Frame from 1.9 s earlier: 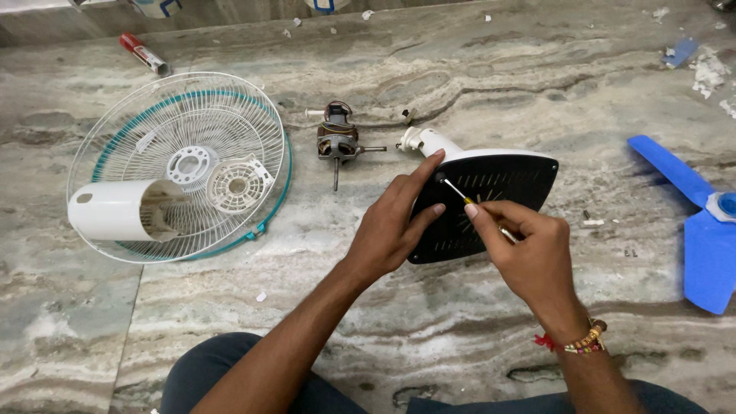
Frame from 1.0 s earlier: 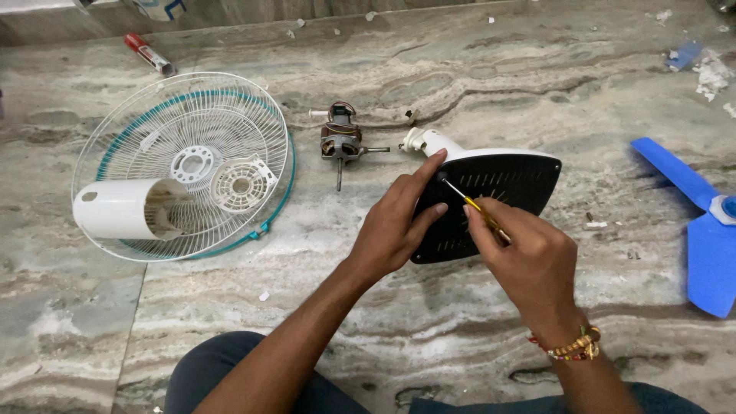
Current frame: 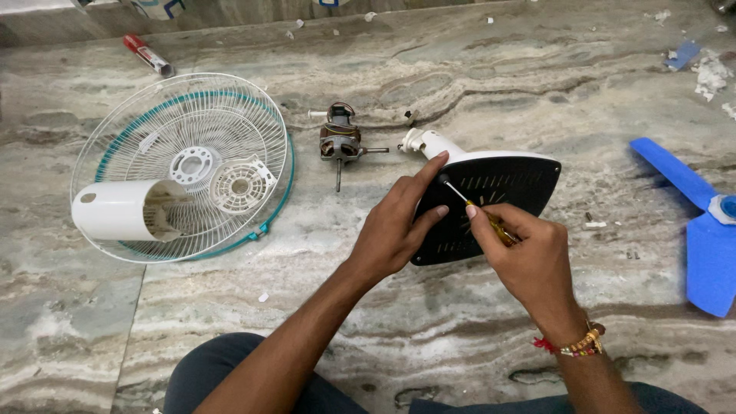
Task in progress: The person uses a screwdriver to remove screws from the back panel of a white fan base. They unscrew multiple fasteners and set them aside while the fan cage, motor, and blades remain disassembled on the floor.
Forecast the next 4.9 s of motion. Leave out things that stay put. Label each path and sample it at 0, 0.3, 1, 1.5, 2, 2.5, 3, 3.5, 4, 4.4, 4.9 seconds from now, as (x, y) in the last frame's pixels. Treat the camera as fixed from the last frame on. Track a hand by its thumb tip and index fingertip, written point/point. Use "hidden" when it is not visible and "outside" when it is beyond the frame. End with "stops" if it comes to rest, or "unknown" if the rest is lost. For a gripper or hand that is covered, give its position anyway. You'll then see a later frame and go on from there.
right hand: (474, 215)/(477, 214) (474, 214)/(474, 216) (470, 214)/(466, 223) (475, 214)/(482, 206) (472, 217)/(473, 220) (473, 215)/(481, 201) (477, 211)/(482, 208) (482, 208)/(479, 219) (476, 212)/(474, 221) (478, 212)/(475, 224) (471, 210)/(474, 206)

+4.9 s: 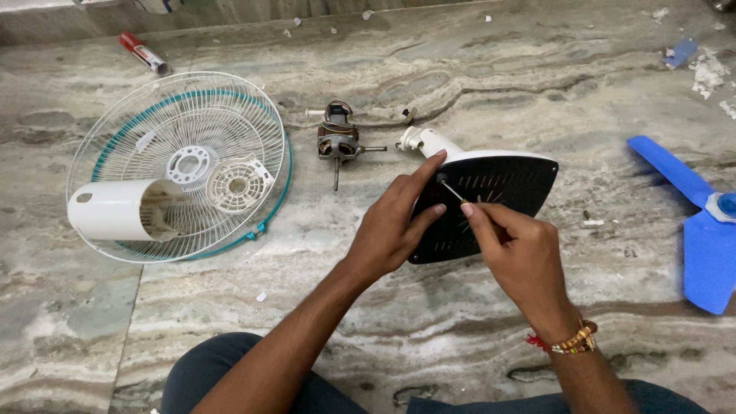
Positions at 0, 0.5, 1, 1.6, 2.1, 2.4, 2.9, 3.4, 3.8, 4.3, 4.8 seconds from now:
right hand: (469, 208)/(471, 204) (473, 211)/(478, 204) (475, 209)/(478, 210) (473, 208)/(480, 200) (477, 209)/(482, 209) (477, 208)/(480, 213) (472, 209)/(477, 207) (468, 213)/(479, 201) (470, 213)/(474, 209) (473, 209)/(472, 212) (475, 212)/(469, 219)

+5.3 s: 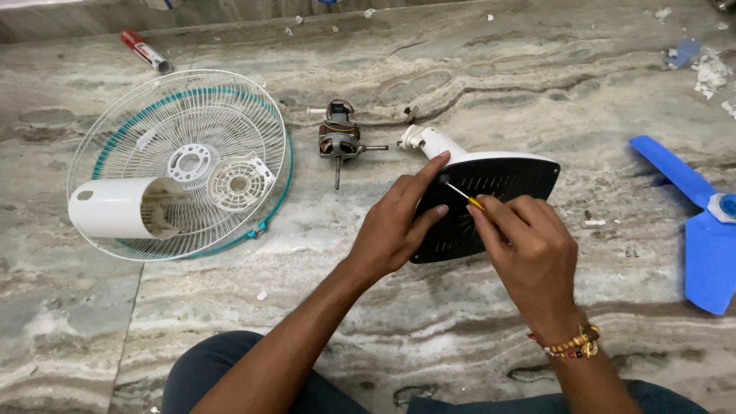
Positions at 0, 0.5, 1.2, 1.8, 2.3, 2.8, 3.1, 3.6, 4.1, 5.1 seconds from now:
right hand: (475, 213)/(483, 198) (480, 211)/(486, 205) (489, 201)/(490, 194) (489, 203)/(492, 202) (482, 208)/(485, 204) stops

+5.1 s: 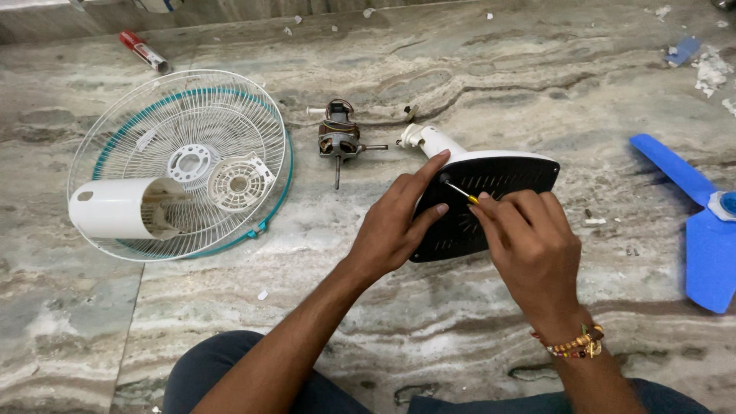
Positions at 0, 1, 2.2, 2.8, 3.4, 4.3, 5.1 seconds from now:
yellow-handled screwdriver: (484, 207) (484, 214) (510, 203) (561, 259) (522, 296) hidden hidden
white fan base with black panel: (478, 199) (480, 199) (476, 200) (468, 206) (471, 217) (481, 204) (488, 204)
left hand: (445, 210)/(445, 152) (447, 210)/(447, 151) (442, 209)/(440, 151) (431, 207)/(425, 150) (424, 217)/(417, 160) (437, 218)/(435, 158) (445, 216)/(448, 160)
right hand: (477, 211)/(484, 201) (477, 210)/(481, 206) (499, 209)/(510, 193) (540, 266)/(559, 261) (513, 281)/(529, 274) (434, 193)/(450, 182) (447, 191)/(459, 180)

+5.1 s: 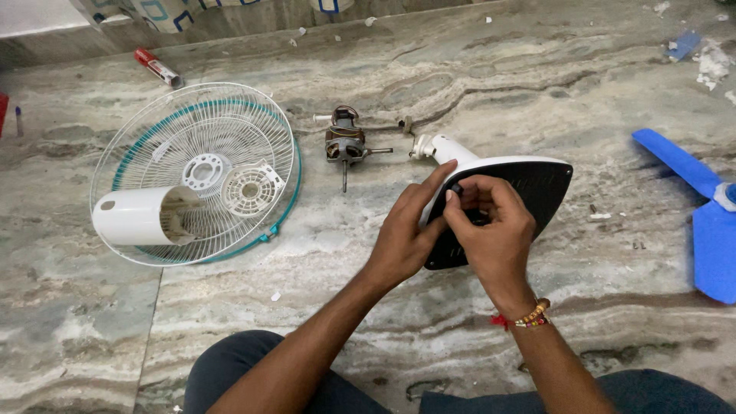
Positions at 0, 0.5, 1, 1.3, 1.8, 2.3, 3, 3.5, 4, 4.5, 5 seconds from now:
white fan base with black panel: (492, 204) (492, 203) (491, 202) (485, 202) (460, 200) stops
small black rubber foot: (457, 189) (460, 191) (468, 192) (476, 190) (503, 217) (528, 234) (485, 245) hidden hidden hidden (484, 235)
small silver screw: (455, 189) (457, 191) (461, 191) (474, 190) (501, 214) (526, 231) (484, 246) hidden hidden hidden (483, 240)
left hand: (450, 217)/(451, 161) (449, 214)/(452, 164) (452, 219)/(447, 162) (452, 218)/(450, 162) (412, 214)/(394, 164) (425, 223)/(411, 177) (481, 248)/(489, 235) (475, 248)/(490, 232) (470, 254)/(490, 237) (479, 253)/(489, 235) (477, 241)/(486, 228)
right hand: (451, 192)/(462, 181) (457, 196)/(466, 183) (463, 193)/(470, 184) (484, 191)/(483, 183) (513, 217)/(507, 206) (543, 235)/(531, 225) (502, 242)/(487, 234) (500, 246)/(488, 234) (500, 248)/(489, 235) (496, 249)/(488, 236) (494, 245)/(488, 234)

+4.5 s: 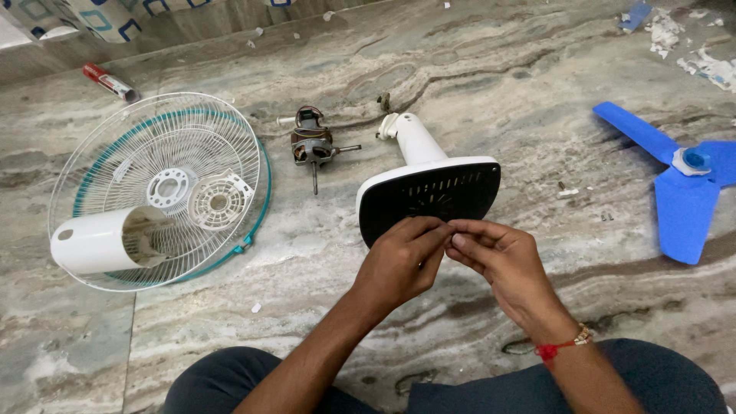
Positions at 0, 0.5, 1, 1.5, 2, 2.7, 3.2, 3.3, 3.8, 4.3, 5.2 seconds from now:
small black rubber foot: hidden (447, 227) (436, 222) (432, 218) (437, 218) (436, 215) (436, 219) (437, 221) (439, 231) (466, 217) hidden
small silver screw: hidden (447, 232) (441, 230) (549, 182) hidden hidden hidden hidden hidden hidden hidden
left hand: (443, 245)/(451, 227) (440, 234)/(448, 220) (427, 220)/(435, 216) (421, 217)/(435, 213) (427, 214)/(434, 223) (427, 213)/(433, 219) (428, 218)/(436, 216) (430, 221)/(439, 217) (432, 225)/(438, 218) (440, 228)/(437, 209) (386, 194)/(379, 173)
right hand: (461, 239)/(454, 226) (459, 235)/(453, 225) (451, 238)/(449, 228) (556, 191)/(555, 180) (554, 216)/(557, 210) (547, 222)/(555, 224) (563, 205)/(563, 208) (550, 198)/(549, 200) (442, 246)/(436, 220) (465, 227)/(464, 207) (549, 205)/(552, 191)

